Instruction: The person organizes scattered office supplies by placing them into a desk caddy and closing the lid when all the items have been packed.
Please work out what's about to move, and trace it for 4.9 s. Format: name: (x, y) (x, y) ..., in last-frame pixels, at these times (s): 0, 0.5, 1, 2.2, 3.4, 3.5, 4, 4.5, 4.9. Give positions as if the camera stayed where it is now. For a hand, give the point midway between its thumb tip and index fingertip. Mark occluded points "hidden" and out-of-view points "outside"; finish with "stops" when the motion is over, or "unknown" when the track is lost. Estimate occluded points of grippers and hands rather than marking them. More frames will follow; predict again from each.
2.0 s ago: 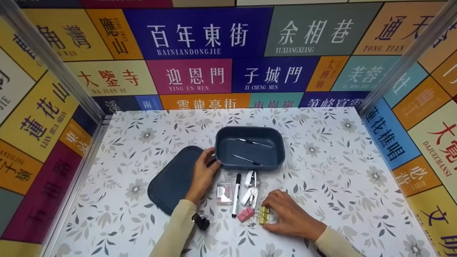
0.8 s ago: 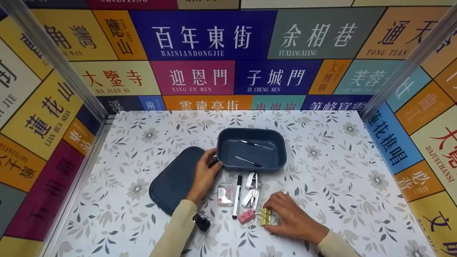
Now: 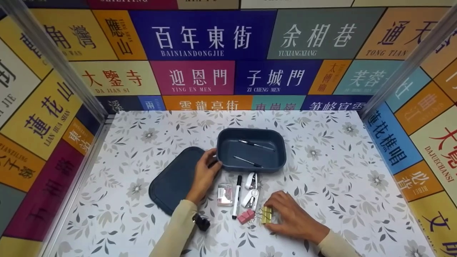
yellow binder clip: (266, 215) (268, 215) (268, 211) (270, 189) (268, 180) (267, 179) (267, 176) (268, 173) (268, 171)
right hand: (270, 212) (271, 212) (272, 209) (274, 186) (272, 176) (271, 176) (271, 174) (272, 171) (272, 168)

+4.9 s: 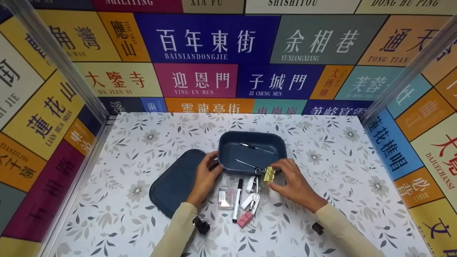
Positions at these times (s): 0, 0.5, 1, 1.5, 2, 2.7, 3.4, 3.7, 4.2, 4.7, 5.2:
yellow binder clip: (269, 175) (267, 172) (268, 167) (269, 164) (270, 161) (269, 166) stops
right hand: (273, 172) (272, 169) (271, 165) (272, 161) (274, 158) (275, 160) (274, 172) (273, 175) (273, 178) (271, 180) (270, 185)

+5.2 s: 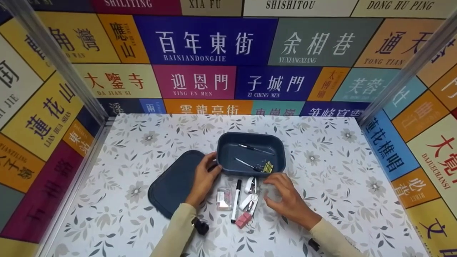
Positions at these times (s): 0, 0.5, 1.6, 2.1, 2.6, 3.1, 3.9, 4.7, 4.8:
white staple remover: (250, 203) (250, 203) (250, 203) (249, 203) (250, 205) (252, 206) (255, 203) (256, 197) (256, 196)
right hand: (268, 186) (264, 192) (258, 197) (256, 197) (257, 199) (258, 202) (262, 202) (263, 195) (263, 194)

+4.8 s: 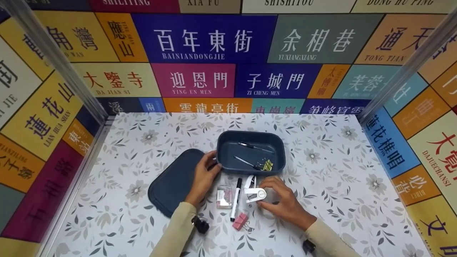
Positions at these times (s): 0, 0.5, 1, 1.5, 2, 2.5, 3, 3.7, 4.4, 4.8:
white staple remover: (256, 194) (259, 186) (260, 179) (260, 171) (260, 166) (260, 162) (260, 157) (258, 151) stops
right hand: (263, 192) (267, 184) (268, 177) (268, 169) (268, 164) (268, 160) (268, 156) (265, 148) (269, 148) (267, 151)

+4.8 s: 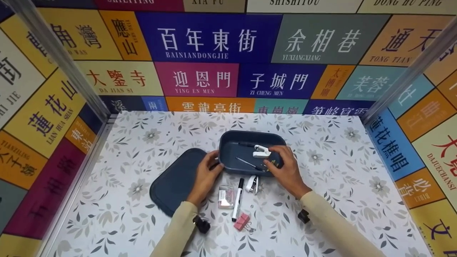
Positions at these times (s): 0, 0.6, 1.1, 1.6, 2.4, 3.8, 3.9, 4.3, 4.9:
right hand: (270, 152) (268, 160) (268, 168) (265, 174) (261, 185) (254, 200) (254, 202) (254, 206) (252, 212)

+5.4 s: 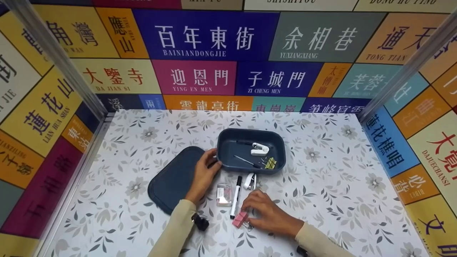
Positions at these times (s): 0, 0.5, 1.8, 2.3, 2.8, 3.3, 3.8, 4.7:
pink binder clip: (240, 218) (240, 219) (240, 220) (241, 217) (242, 215) (243, 211) (245, 205) (246, 201)
right hand: (248, 211) (247, 213) (247, 216) (249, 214) (251, 211) (252, 208) (253, 202) (254, 198)

